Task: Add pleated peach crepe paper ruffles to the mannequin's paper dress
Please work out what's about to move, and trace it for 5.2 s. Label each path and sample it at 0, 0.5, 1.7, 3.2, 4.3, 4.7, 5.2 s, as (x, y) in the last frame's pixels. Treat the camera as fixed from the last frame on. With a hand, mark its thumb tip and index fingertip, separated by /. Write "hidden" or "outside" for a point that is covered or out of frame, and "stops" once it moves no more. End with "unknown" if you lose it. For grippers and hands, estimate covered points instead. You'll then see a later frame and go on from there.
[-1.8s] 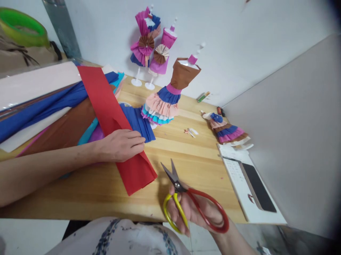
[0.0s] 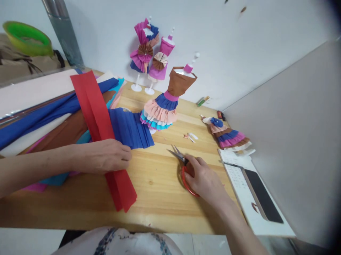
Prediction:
red crepe paper strip: (101, 131) (97, 133) (96, 121) (104, 117) (102, 117) (102, 117) (103, 113)
red and yellow handled scissors: (185, 163) (183, 161) (183, 161) hidden (160, 123) (160, 123) (171, 132)
mannequin with brown bodice and ruffled skirt: (168, 100) (168, 100) (168, 100) (168, 100) (173, 87) (176, 84) (176, 84)
left hand: (124, 161)/(117, 171) (123, 168)/(125, 168) (109, 148)/(110, 155) (125, 148)/(135, 141) (122, 151)/(134, 142) (121, 149)/(130, 143) (130, 141)/(134, 137)
right hand: (186, 170)/(184, 156) (144, 198)/(143, 158) (150, 165)/(134, 153) unknown

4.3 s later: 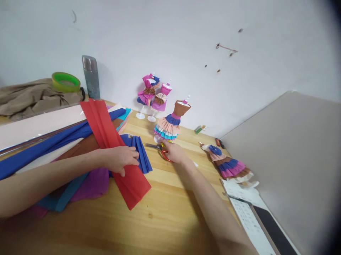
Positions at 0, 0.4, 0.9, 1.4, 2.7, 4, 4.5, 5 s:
red crepe paper strip: (111, 142) (111, 141) (113, 138) (99, 138) (100, 140) (109, 138) (110, 136) (112, 136)
red and yellow handled scissors: (161, 149) (162, 149) (172, 158) (185, 156) (187, 166) (183, 168) stops
pleated blue crepe paper piece: (136, 150) (136, 150) (135, 152) (129, 165) stops
left hand: (124, 175)/(136, 167) (124, 174)/(134, 168) (133, 166)/(137, 162) (153, 155)/(158, 147) (148, 155)/(146, 152) (147, 155)/(142, 154) (149, 153)/(143, 152) (151, 154)/(143, 155)
right hand: (163, 151)/(160, 143) (164, 151)/(159, 142) (172, 163)/(166, 151) (179, 161)/(179, 151) (191, 168)/(176, 161) (187, 171)/(174, 163) (182, 170)/(173, 165) (181, 171)/(171, 165)

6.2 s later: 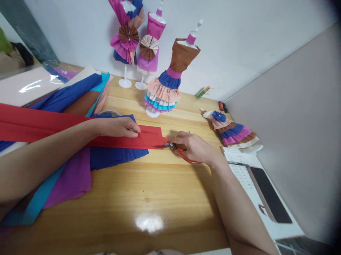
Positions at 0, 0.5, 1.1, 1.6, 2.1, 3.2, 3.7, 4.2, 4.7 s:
red and yellow handled scissors: (175, 146) (177, 145) (176, 146) (176, 146) hidden (172, 147) (172, 148) (170, 147) (167, 146)

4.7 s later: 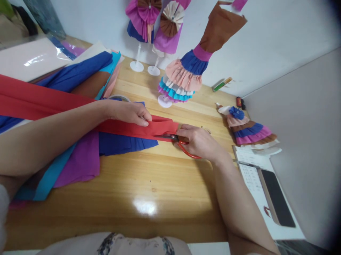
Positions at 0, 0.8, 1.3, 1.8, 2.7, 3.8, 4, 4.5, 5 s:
red crepe paper strip: (72, 103) (74, 102) (70, 101) (68, 102) (60, 104) (88, 115) (87, 116) (80, 117) (82, 116)
red and yellow handled scissors: (178, 139) (177, 140) (183, 140) (192, 153) (184, 161) stops
left hand: (148, 125)/(140, 129) (144, 126)/(146, 126) (137, 129)/(138, 125) (132, 127)/(130, 124) (125, 125)/(123, 125) (92, 127)/(79, 126) (80, 123)/(69, 124) (74, 120)/(65, 121) (75, 120)/(66, 120)
right hand: (177, 140)/(172, 139) (176, 141)/(170, 139) (181, 144)/(173, 140) (195, 161)/(180, 147) (148, 135)/(156, 136) (148, 132)/(159, 133) (148, 132)/(159, 134) (148, 133)/(156, 135) (158, 135)/(160, 132)

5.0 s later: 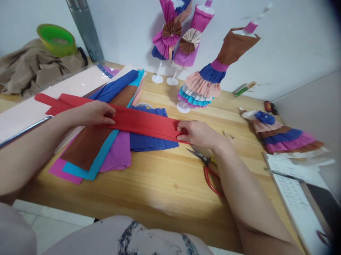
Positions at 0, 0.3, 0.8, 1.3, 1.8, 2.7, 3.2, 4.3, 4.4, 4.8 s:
red crepe paper strip: (118, 118) (118, 118) (119, 118) (121, 119) (121, 119) (121, 118) (119, 118) (118, 114) (115, 114) (112, 114)
left hand: (113, 122)/(107, 121) (114, 122)/(107, 122) (107, 120)/(101, 119) (93, 118)/(90, 117) (91, 119)/(101, 110) (92, 141)/(97, 123) (103, 137)/(105, 133) (153, 123)/(153, 127) (157, 120)/(156, 124) (162, 128)/(167, 133)
right hand: (179, 137)/(181, 134) (179, 136)/(173, 139) (166, 135)/(173, 137) (171, 138)/(174, 138) (172, 138)/(174, 138) (163, 130)/(170, 137) (168, 137)/(173, 138) (189, 129)/(191, 133) (205, 140)/(207, 142) (225, 182)/(210, 160)

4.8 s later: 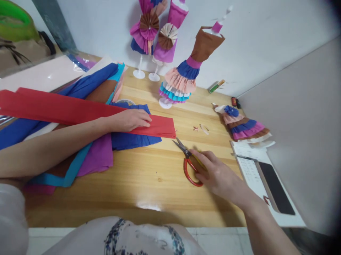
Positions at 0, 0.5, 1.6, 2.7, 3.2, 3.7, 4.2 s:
red crepe paper strip: (88, 113) (90, 112) (97, 112) (95, 112) stops
red and yellow handled scissors: (189, 155) (185, 152) (188, 143) (183, 124) (188, 143) (177, 137) (174, 136)
left hand: (144, 124)/(149, 129) (145, 124)/(150, 129) (146, 123)/(148, 125) (145, 121)/(141, 124) stops
right hand: (201, 170)/(189, 152) (185, 163)/(178, 147) (188, 149)/(183, 139) (175, 128)/(175, 117) (187, 149)/(180, 139) (176, 141)/(174, 137) (170, 139)/(172, 138)

